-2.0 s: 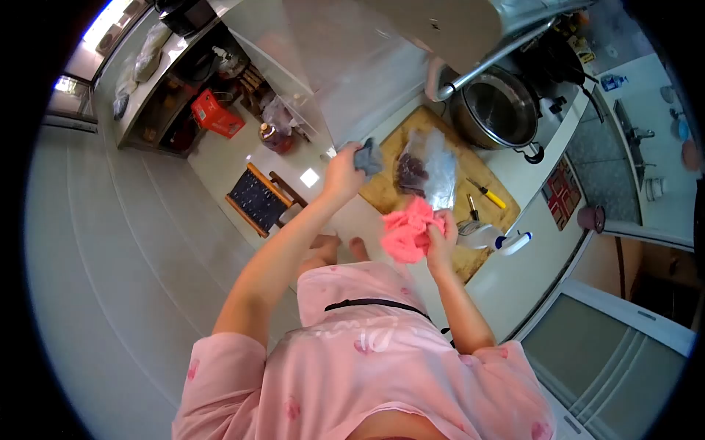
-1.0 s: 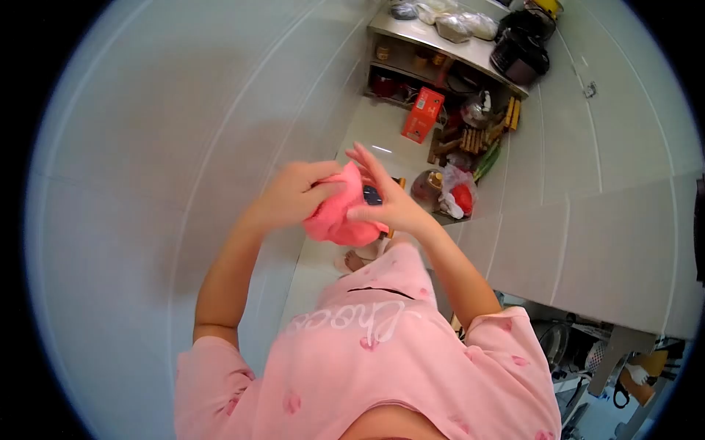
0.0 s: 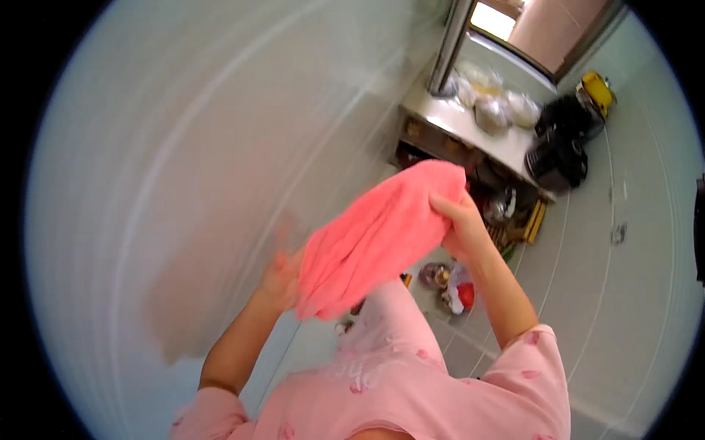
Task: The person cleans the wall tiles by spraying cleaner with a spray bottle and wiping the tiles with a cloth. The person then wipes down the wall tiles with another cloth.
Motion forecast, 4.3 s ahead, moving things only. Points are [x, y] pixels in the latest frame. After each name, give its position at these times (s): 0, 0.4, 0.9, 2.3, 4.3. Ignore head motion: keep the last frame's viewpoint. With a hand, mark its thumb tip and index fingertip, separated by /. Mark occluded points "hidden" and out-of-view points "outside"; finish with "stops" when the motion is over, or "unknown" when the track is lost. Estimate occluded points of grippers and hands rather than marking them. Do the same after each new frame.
pink cloth: [380, 236] [349, 143] [294, 226] hidden hidden
left hand: [275, 250]/[332, 240] [244, 226]/[269, 201] [208, 353]/[201, 287] unknown
right hand: [432, 199]/[424, 179] [463, 68]/[423, 81] [416, 49]/[414, 42] unknown

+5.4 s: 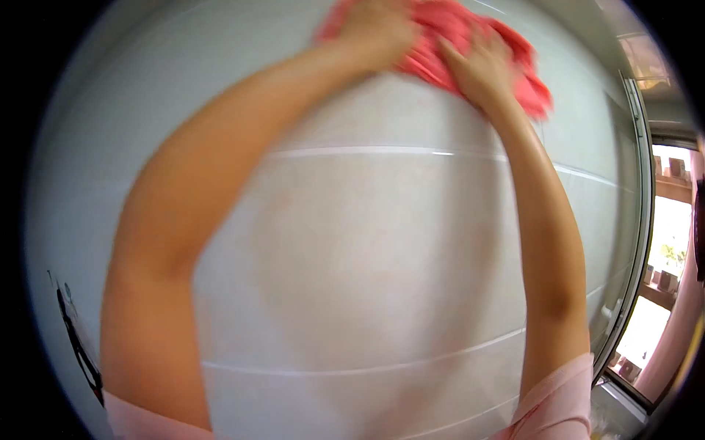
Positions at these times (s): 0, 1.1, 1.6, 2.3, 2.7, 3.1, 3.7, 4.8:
pink cloth: [435, 44] [582, 100] [368, 76] [569, 189] [583, 266] [396, 335] [193, 174] hidden
left hand: [420, 30]/[406, 28] [577, 89]/[573, 72] [287, 102]/[273, 45] [574, 183]/[579, 145] [574, 276]/[585, 252] [382, 365]/[376, 329] [199, 223]/[148, 175] unknown
right hand: [434, 45]/[472, 20] [568, 86]/[587, 93] [295, 111]/[342, 50] [560, 196]/[567, 169] [567, 272]/[592, 263] [373, 358]/[415, 314] [199, 218]/[194, 141] unknown

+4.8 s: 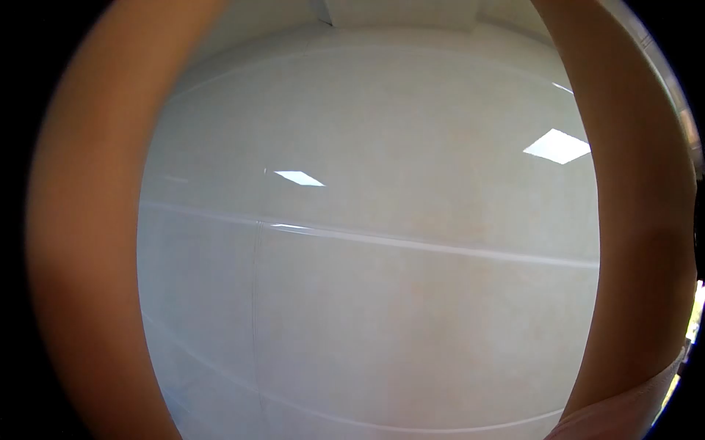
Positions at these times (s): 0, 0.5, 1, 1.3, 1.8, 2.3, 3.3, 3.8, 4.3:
pink cloth: hidden hidden hidden [383, 426] [262, 370] [556, 403] outside [505, 428] outside

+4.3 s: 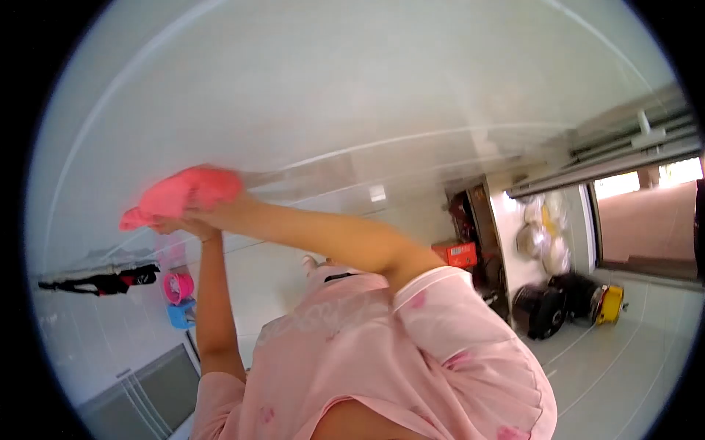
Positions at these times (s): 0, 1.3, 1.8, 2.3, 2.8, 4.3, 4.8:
pink cloth: [182, 196] [223, 187] [148, 220] [240, 286] [243, 301] [266, 359] [251, 366]
left hand: [178, 194]/[169, 182] [213, 188]/[207, 183] [137, 231]/[130, 229] [233, 277]/[241, 270] [239, 290]/[247, 288] [275, 327]/[281, 326] [285, 355]/[299, 354]
right hand: [195, 210]/[185, 192] [217, 193]/[224, 171] [153, 238]/[146, 232] [239, 280]/[248, 265] [247, 305]/[245, 295] [267, 366]/[272, 361] [248, 376]/[255, 372]

